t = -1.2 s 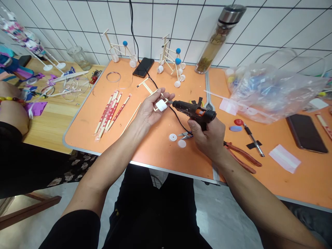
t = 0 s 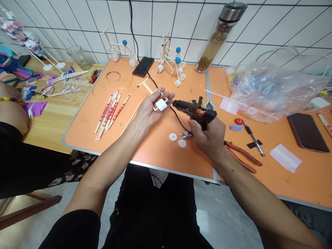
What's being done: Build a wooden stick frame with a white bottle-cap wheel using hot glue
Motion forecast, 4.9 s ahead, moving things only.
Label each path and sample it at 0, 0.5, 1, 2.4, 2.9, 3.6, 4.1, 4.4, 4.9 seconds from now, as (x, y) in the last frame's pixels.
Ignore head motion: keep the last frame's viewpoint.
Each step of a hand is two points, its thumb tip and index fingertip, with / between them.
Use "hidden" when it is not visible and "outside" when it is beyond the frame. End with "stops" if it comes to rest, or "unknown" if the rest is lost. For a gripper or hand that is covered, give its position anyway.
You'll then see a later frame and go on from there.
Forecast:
black hot glue gun: (196, 111) (196, 110) (195, 110) (199, 116) (186, 123) (199, 116) (190, 122) (185, 123) (184, 123)
right hand: (188, 122)/(190, 109) (188, 120)/(189, 110) (188, 120)/(189, 111) (188, 125)/(188, 118) (178, 131)/(177, 120) (189, 124)/(189, 117) (182, 130)/(182, 117) (178, 131)/(177, 120) (177, 131)/(176, 119)

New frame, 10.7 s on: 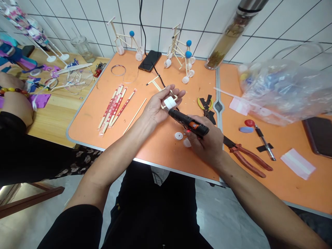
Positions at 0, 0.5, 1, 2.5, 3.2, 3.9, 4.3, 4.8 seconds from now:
black hot glue gun: (190, 122) (189, 122) (190, 123) (205, 125) (235, 94) (234, 93) (232, 93) (230, 93)
left hand: (169, 86)/(173, 83) (170, 86)/(174, 83) (170, 86)/(173, 84) (170, 85)/(172, 84) (172, 83)/(174, 84) (175, 82)/(177, 84) stops
right hand: (183, 131)/(182, 119) (182, 130)/(181, 118) (183, 130)/(182, 118) (192, 134)/(195, 117) (227, 104)/(216, 105) (250, 93)/(223, 104) (244, 93)/(222, 106) (237, 90)/(223, 105)

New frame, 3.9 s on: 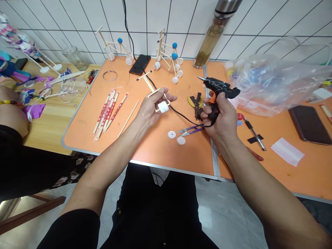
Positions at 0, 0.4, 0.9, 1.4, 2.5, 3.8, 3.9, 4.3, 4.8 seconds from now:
black hot glue gun: (218, 90) (216, 90) (214, 90) (215, 89) (218, 90) (190, 110) stops
wooden stick frame with white cap wheel: (154, 92) (154, 92) (154, 93) (153, 92) (152, 88) (154, 85) stops
left hand: (163, 84)/(166, 85) (164, 84)/(166, 87) (164, 82)/(166, 88) (163, 79)/(165, 88) (168, 77)/(165, 89) (172, 79)/(166, 87) stops
right hand: (230, 89)/(210, 101) (226, 90)/(209, 102) (219, 87)/(210, 102) (216, 91)/(209, 102) (212, 98)/(204, 103) (187, 117)/(186, 108) stops

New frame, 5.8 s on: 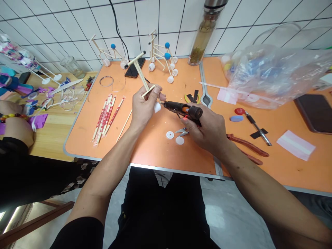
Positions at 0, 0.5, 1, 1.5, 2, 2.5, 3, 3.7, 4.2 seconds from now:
black hot glue gun: (185, 110) (185, 110) (185, 110) (185, 110) (184, 110) (185, 110) (185, 110) (186, 110) (189, 103)
wooden stick frame with white cap wheel: (147, 89) (145, 88) (143, 87) (141, 88) (141, 88) (142, 87) (142, 87) (140, 87) (138, 88)
left hand: (161, 84)/(160, 90) (160, 84)/(159, 90) (159, 82)/(156, 89) (154, 79)/(155, 88) (154, 79)/(155, 88) (157, 81)/(156, 89) (157, 80)/(156, 89) (152, 78)/(155, 88) (148, 76)/(152, 86)

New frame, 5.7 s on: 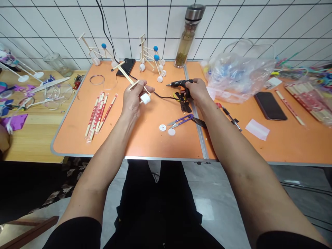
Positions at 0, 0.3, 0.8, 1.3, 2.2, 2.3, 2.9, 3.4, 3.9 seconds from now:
black hot glue gun: (183, 85) (179, 86) (177, 88) (180, 86) stops
wooden stick frame with white cap wheel: (133, 84) (133, 85) (136, 85) (139, 86) (151, 89) (153, 87) (161, 79) stops
left hand: (145, 72)/(145, 83) (145, 72)/(145, 84) (148, 74)/(148, 85) (151, 78)/(150, 87) (163, 90)/(161, 91) (163, 88)/(160, 89) (160, 92)/(157, 93) (163, 94)/(158, 93) (165, 99)/(159, 93)
right hand: (183, 87)/(185, 82) (182, 88)/(184, 84) (183, 86)/(185, 79) (161, 93)/(162, 99) (157, 100)/(161, 104) (158, 97)/(162, 101) (162, 90)/(169, 94) (162, 88)/(169, 94) (162, 85)/(168, 93)

